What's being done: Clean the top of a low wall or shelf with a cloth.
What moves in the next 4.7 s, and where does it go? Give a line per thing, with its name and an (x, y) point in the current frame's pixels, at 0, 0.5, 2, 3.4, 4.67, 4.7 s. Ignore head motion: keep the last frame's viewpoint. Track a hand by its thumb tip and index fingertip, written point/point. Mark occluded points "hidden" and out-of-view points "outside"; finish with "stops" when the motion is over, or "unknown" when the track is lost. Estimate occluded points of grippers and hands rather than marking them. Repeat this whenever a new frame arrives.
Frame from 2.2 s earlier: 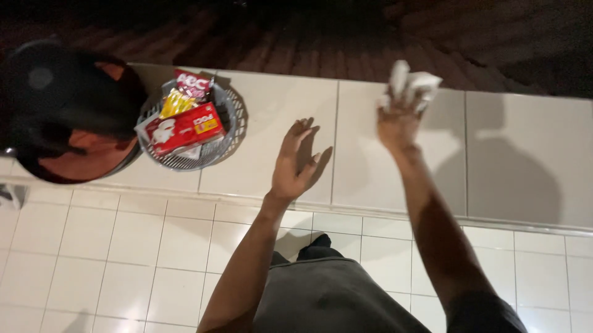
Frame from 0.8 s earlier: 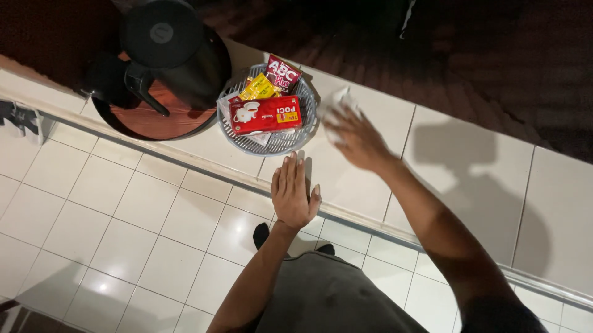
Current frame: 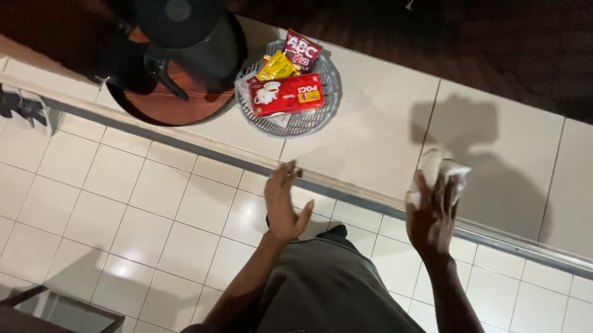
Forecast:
white cloth: (439, 178) (278, 173) (361, 178) (477, 206) (425, 159) (422, 156)
gray basket with drink packets: (288, 89) (288, 89) (288, 89) (489, 113) (527, 114) (527, 114)
left hand: (314, 201)/(296, 170) (266, 205)/(247, 188) (282, 157)/(266, 136) (444, 148)/(431, 125) (325, 152)/(326, 141) (320, 151)/(321, 141)
right hand: (402, 212)/(404, 181) (276, 204)/(265, 173) (345, 211)/(341, 195) (476, 219)/(477, 212) (387, 179)/(400, 152) (383, 176)/(395, 148)

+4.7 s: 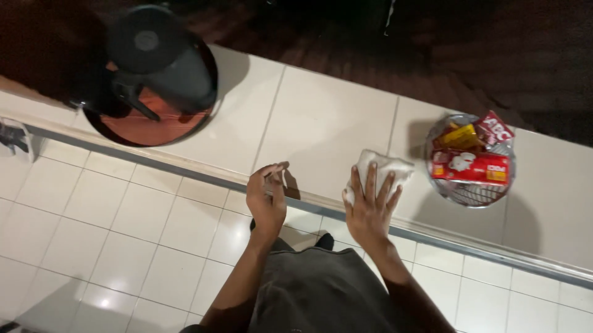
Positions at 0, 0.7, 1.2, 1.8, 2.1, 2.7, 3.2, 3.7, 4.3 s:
white cloth: (381, 177) (310, 142) (316, 100) (374, 93) (269, 87) (378, 151) (328, 182) (403, 194) (485, 210)
left hand: (277, 176)/(278, 166) (249, 144)/(247, 126) (254, 148)/(242, 113) (257, 149)/(245, 112) (257, 149)/(242, 114) (257, 154)/(247, 121) (254, 151)/(254, 128) (335, 164)/(347, 146) (360, 168)/(372, 152)
right hand: (346, 196)/(355, 169) (298, 180)/(296, 152) (312, 153)/(320, 136) (305, 112)/(314, 88) (251, 122)/(251, 96) (352, 162)/(364, 149) (305, 199)/(309, 175) (368, 184)/(399, 177) (462, 191)/(501, 209)

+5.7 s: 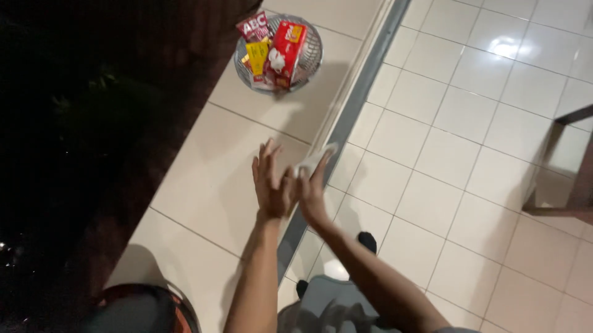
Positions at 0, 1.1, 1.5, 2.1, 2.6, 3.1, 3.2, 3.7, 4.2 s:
white cloth: (315, 163) (277, 265) (315, 159) (259, 231) (242, 236) (260, 278) (242, 268) (210, 267) (230, 236)
round tray with black jug and mugs: (144, 312) (144, 312) (144, 312) (144, 312) (144, 312) (144, 312) (135, 305) (105, 296) (133, 241)
left hand: (290, 165)/(279, 146) (272, 325)/(249, 279) outside/(252, 291) (271, 327)/(272, 320) outside outside outside outside (153, 297)/(129, 280)
right hand: (303, 169)/(331, 148) (262, 276)/(293, 248) (301, 164)/(331, 144) (267, 259)/(248, 240) (246, 263)/(228, 252) (241, 268)/(243, 250) (228, 264)/(224, 245) (211, 271)/(193, 253) (212, 224)/(217, 200)

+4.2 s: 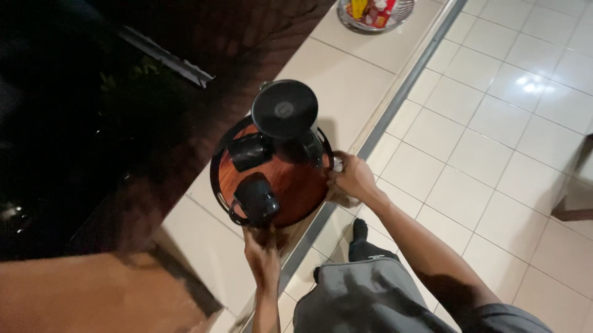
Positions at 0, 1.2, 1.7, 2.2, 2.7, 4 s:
white cloth: (341, 185) (380, 119) (407, 126) (390, 116) (392, 115) (330, 155)
round tray with black jug and mugs: (272, 170) (321, 91) (338, 84) stops
left hand: (271, 228)/(250, 212) (317, 146)/(297, 135) (313, 170)/(300, 160) (322, 178)/(316, 171) (320, 178)/(315, 171) (328, 198)/(308, 178)
right hand: (329, 171)/(331, 153) (371, 100)/(372, 87) (421, 113)/(400, 113) (379, 143)/(390, 115) (388, 130)/(386, 119) (337, 180)/(318, 167)

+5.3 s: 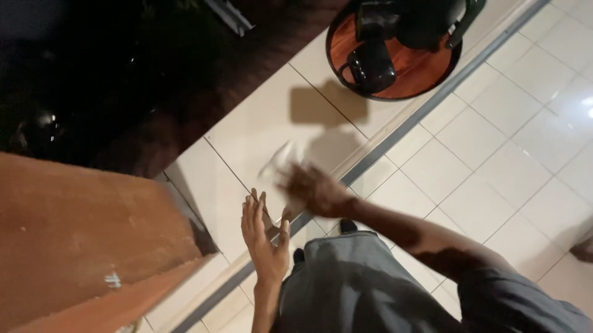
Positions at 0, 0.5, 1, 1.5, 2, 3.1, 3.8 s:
white cloth: (283, 171) (277, 179) (283, 108) (244, 105) (246, 133) (302, 174) (317, 154)
left hand: (285, 220)/(260, 199) (316, 196)/(275, 189) (338, 182)/(289, 174) (332, 174)/(287, 170) (311, 178)/(274, 189) (283, 211)/(259, 199) (293, 203)/(274, 194)
right hand: (292, 205)/(277, 184) (305, 214)/(276, 192) (283, 145)/(263, 121) (268, 141)/(239, 132) (273, 144)/(242, 149) (306, 199)/(284, 187) (316, 186)/(296, 168)

